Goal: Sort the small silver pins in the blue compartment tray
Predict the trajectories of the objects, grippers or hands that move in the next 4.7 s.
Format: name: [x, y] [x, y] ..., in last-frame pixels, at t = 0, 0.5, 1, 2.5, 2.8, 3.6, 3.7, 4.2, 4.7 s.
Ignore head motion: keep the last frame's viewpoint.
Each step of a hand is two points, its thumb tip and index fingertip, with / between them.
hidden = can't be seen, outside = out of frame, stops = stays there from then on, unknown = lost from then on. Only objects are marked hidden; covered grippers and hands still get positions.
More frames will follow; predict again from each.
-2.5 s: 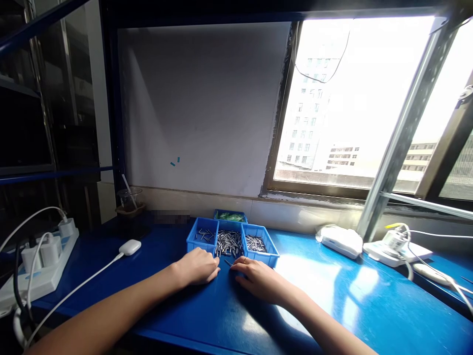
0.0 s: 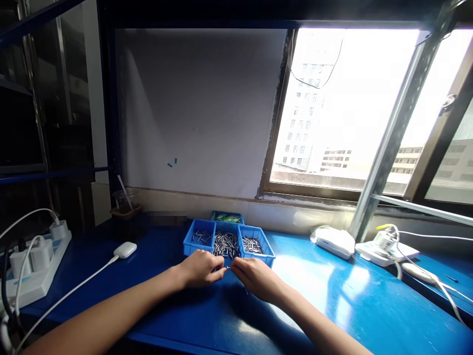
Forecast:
left hand: [224, 272]/[218, 274] [223, 275]/[217, 280] [225, 273]/[222, 279] [226, 271]/[227, 270] [224, 266]/[223, 269] [223, 270]/[220, 276] [223, 271]/[219, 278] [230, 271]/[233, 270] [226, 275]/[225, 275]

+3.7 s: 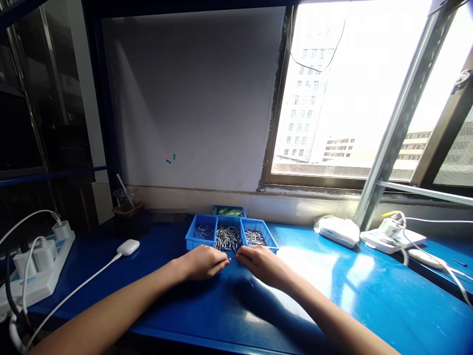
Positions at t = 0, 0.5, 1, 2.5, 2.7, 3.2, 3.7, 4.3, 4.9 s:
left hand: [226, 263]/[222, 271] [232, 263]/[236, 262] [229, 267]/[228, 267] [230, 258]/[230, 260] [231, 261]/[230, 261] [227, 264]/[223, 270] [232, 263]/[231, 264] [227, 262]/[226, 265] [227, 258]/[223, 261]
right hand: [237, 256]/[237, 265] [234, 261]/[238, 277] [236, 263]/[238, 270] [236, 266]/[239, 275] [237, 262]/[239, 271] [239, 257]/[237, 261] [237, 263]/[237, 272] [239, 259]/[241, 265] [240, 258]/[245, 273]

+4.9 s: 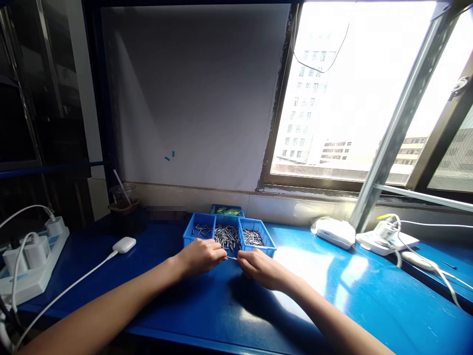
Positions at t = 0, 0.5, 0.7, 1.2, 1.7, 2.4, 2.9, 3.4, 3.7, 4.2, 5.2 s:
left hand: [225, 257]/[221, 260] [223, 257]/[220, 259] [221, 258]/[221, 250] [218, 260]/[216, 256] [218, 259]/[217, 255] [218, 260]/[217, 260] [218, 261]/[217, 258] [216, 259]/[211, 258] [220, 258]/[215, 258] [215, 247]/[214, 239] [224, 268]/[219, 264]
right hand: [238, 257]/[243, 272] [247, 267]/[235, 275] [250, 249]/[236, 243] [235, 267]/[224, 260] [232, 261]/[231, 259] [231, 267]/[225, 260] [233, 268]/[225, 265] [237, 265]/[229, 270] [240, 263]/[228, 265] [241, 262]/[236, 269] [237, 267]/[235, 272]

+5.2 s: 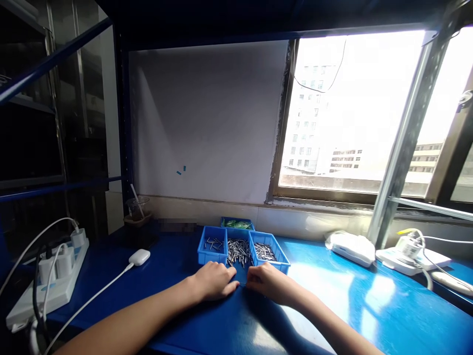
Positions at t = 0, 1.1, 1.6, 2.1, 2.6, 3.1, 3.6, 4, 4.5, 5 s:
left hand: [236, 284]/[231, 279] [237, 280]/[238, 282] [236, 284]/[242, 284] [236, 281]/[241, 281] [236, 282]/[241, 282] [243, 280]/[244, 279] [240, 283]/[241, 283] [238, 279]/[240, 280] [236, 279]/[239, 279] [236, 273]/[236, 275]

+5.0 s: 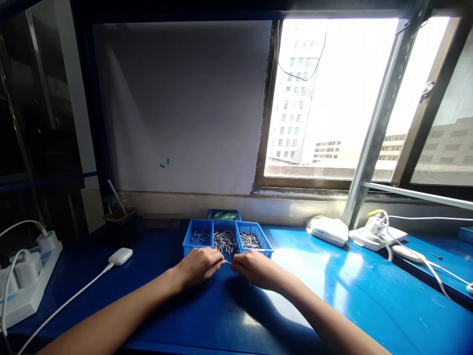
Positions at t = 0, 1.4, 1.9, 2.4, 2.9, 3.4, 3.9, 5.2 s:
left hand: [222, 264]/[222, 265] [224, 269]/[224, 272] [218, 269]/[212, 274] [218, 262]/[215, 268] [224, 262]/[224, 263] [220, 267]/[213, 273] stops
right hand: [231, 265]/[236, 275] [228, 274]/[232, 283] [229, 269]/[238, 287] [228, 266]/[233, 281] [226, 263]/[227, 280] [228, 262]/[231, 278] [229, 263]/[235, 275] [231, 260]/[236, 271]

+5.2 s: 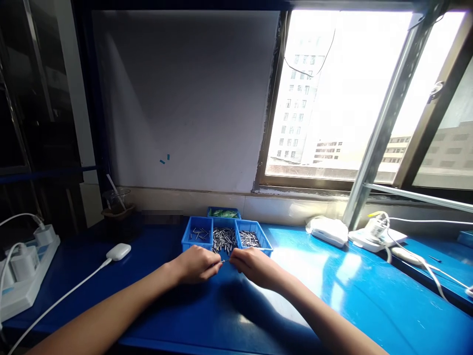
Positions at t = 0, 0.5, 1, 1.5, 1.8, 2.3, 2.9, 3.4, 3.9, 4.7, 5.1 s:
left hand: [220, 263]/[213, 270] [220, 268]/[209, 276] [222, 263]/[217, 267] [220, 260]/[220, 262] [221, 268]/[214, 275] [223, 262]/[226, 261] [220, 253]/[219, 258] [216, 266]/[216, 263] [215, 267]/[212, 268] [216, 266]/[215, 263] [218, 267]/[217, 267]
right hand: [231, 257]/[235, 268] [228, 262]/[233, 275] [228, 271]/[232, 280] [231, 260]/[238, 273] [230, 258]/[237, 271] [230, 270]/[232, 278] [238, 257]/[226, 260] [238, 248]/[229, 227] [221, 271]/[214, 260] [231, 270]/[224, 274] [233, 269]/[229, 269]

